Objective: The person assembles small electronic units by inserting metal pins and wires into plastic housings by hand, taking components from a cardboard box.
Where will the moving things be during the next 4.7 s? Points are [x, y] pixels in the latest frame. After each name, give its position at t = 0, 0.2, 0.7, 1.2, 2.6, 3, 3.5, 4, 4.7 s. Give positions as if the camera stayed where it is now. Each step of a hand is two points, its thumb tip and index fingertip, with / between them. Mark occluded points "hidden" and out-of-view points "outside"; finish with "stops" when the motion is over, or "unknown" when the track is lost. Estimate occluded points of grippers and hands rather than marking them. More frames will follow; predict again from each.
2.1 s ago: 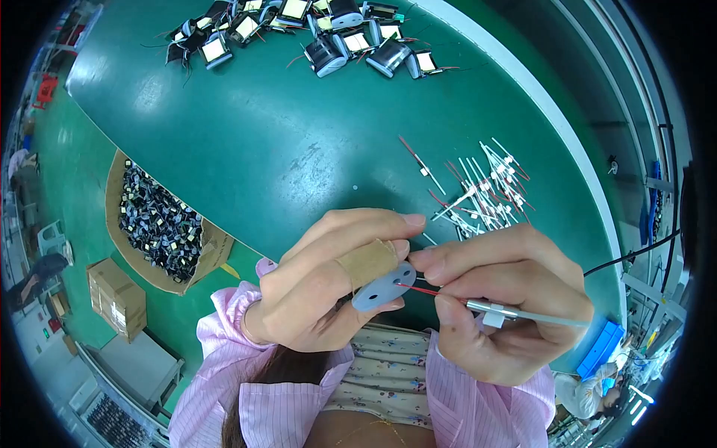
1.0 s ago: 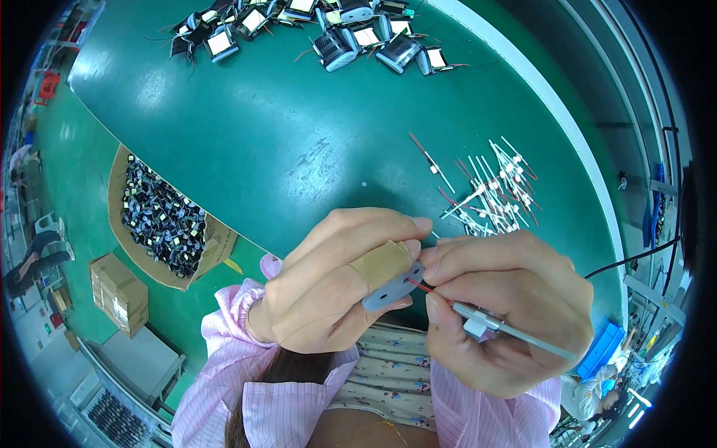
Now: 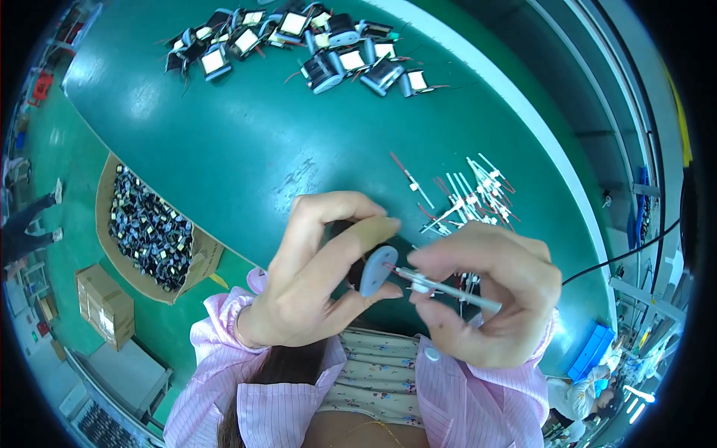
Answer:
black electronic unit with grey oval cap: [370, 270] [361, 261] [368, 241] [383, 238] [487, 36] hidden hidden hidden hidden
metal pin with white collar and red wire: [428, 284] [425, 263] [417, 245] [438, 248] hidden hidden hidden hidden hidden
left hand: [399, 290]/[391, 226] [396, 273]/[385, 226] [377, 258]/[377, 217] [402, 257]/[406, 225] [310, 157]/[301, 141] [312, 161]/[305, 142] [313, 161]/[307, 144] [317, 163]/[310, 145] [255, 202]/[248, 201]
right hand: [420, 307]/[421, 253] [427, 272]/[428, 242] [429, 252]/[429, 245] [450, 251]/[448, 246] unknown

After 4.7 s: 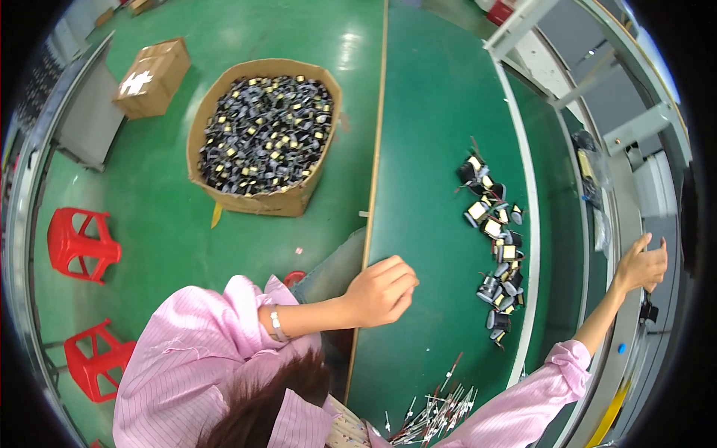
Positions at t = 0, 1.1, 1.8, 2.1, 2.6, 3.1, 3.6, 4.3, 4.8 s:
handful of black electronic units: hidden hidden hidden hidden [291, 156] [282, 158] [257, 154] [258, 24] [571, 115]
left hand: [409, 286]/[411, 284] [274, 152]/[268, 160] [274, 137]/[255, 129] [275, 132]/[256, 122] [287, 143]/[271, 143] [282, 151]/[274, 157] [249, 163]/[250, 161] [306, 95]/[311, 91] [537, 155]/[539, 151]
right hand: [652, 235]/[664, 239] [324, 122]/[326, 128] [309, 139]/[325, 145] [307, 139]/[321, 144] [301, 142]/[308, 148] [283, 136]/[282, 148] [246, 142]/[255, 139] [233, 32]/[250, 14] [554, 100]/[597, 117]

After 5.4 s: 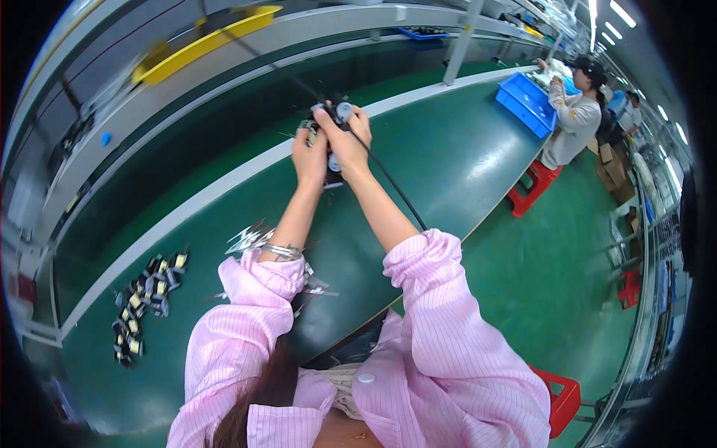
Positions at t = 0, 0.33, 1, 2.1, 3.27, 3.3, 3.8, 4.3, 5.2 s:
handful of black electronic units: [330, 132] [420, 143] [453, 151] hidden hidden hidden hidden hidden hidden
handful of black electronic units: hidden hidden hidden hidden hidden hidden [264, 428] [262, 435] outside
left hand: [322, 126]/[320, 130] [425, 129]/[418, 130] [355, 139]/[351, 131] [197, 420]/[188, 413] [265, 444]/outside [262, 441]/outside [262, 437]/[273, 437] [262, 444]/[264, 440] outside
right hand: [318, 113]/[331, 109] [422, 118]/[430, 122] [401, 157]/[406, 138] [391, 81]/[396, 74] [231, 425]/[224, 412] [232, 425]/[225, 412] [250, 433]/[246, 420] [255, 444]/[256, 436] outside

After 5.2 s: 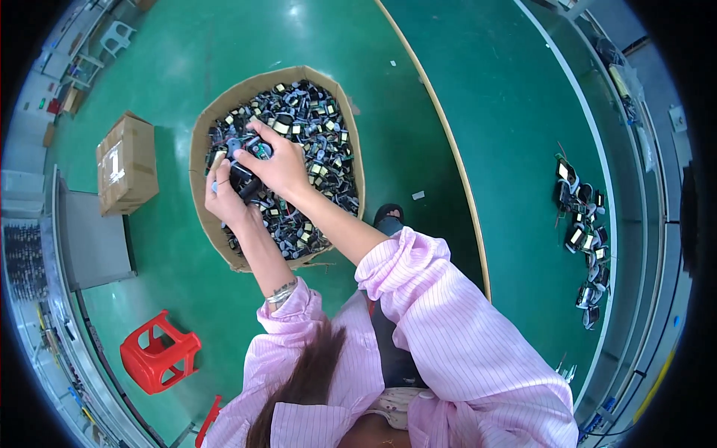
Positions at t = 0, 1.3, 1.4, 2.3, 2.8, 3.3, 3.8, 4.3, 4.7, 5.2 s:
handful of black electronic units: [247, 160] [544, 28] [638, 133] outside outside outside outside outside outside hidden

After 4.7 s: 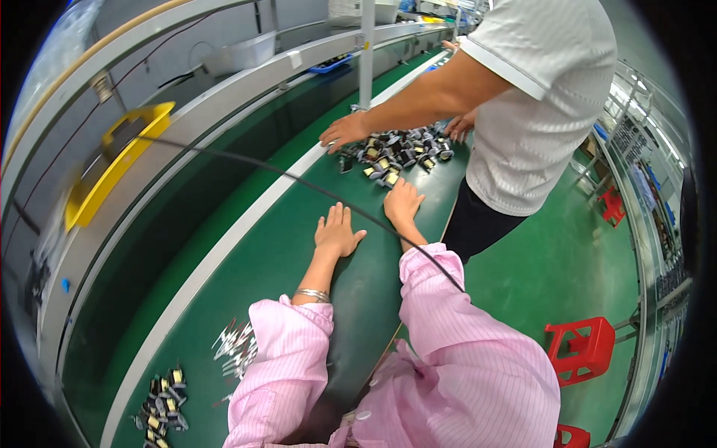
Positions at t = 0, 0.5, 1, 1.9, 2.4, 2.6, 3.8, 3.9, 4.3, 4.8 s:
left hand: [363, 229]/[343, 206] [177, 313]/[162, 292] outside outside outside outside outside outside outside outside
right hand: [397, 190]/[400, 186] [346, 193]/[353, 194] [147, 337]/[146, 337] outside outside outside outside outside outside outside

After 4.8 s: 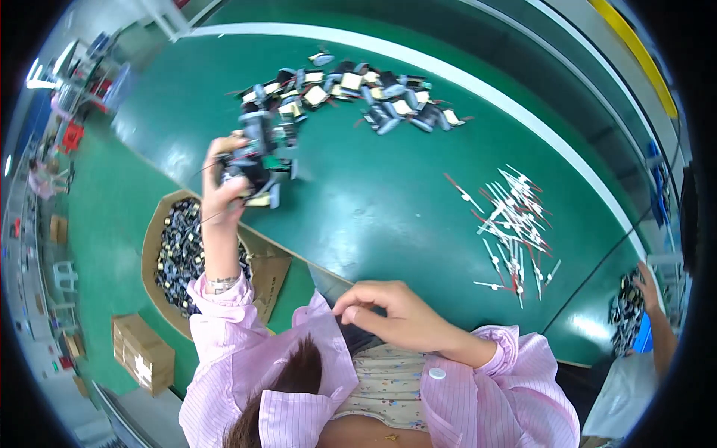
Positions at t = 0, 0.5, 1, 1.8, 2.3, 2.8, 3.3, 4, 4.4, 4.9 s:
small handful of black electronic units: [258, 162] [356, 152] [342, 148] stops
black electronic unit with grey oval cap: hidden [405, 178] [410, 177] [419, 175] [468, 132] [482, 170] [480, 170] [484, 176] [503, 187] [506, 194]
metal pin with white collar and red wire: [466, 196] [466, 196] [466, 196] [487, 182] [548, 181] [528, 190] [540, 185] [544, 192] [565, 182] [569, 201]
left hand: [240, 183]/[242, 143] [363, 192]/[375, 109] [436, 193]/[452, 176] [407, 186]/[427, 165] [464, 117]/[473, 106] [502, 203]/[503, 199] [499, 200]/[507, 194] [504, 202]/[510, 194] [511, 210]/[521, 182] [515, 215]/[513, 181]
right hand: [348, 313]/[337, 312] [564, 206]/[569, 193] [492, 213]/[490, 190] [488, 188]/[491, 181] [545, 188]/[541, 174] [524, 196]/[526, 186] [530, 196]/[530, 178] [516, 203]/[519, 194] [533, 189]/[539, 181] [534, 206]/[542, 199]

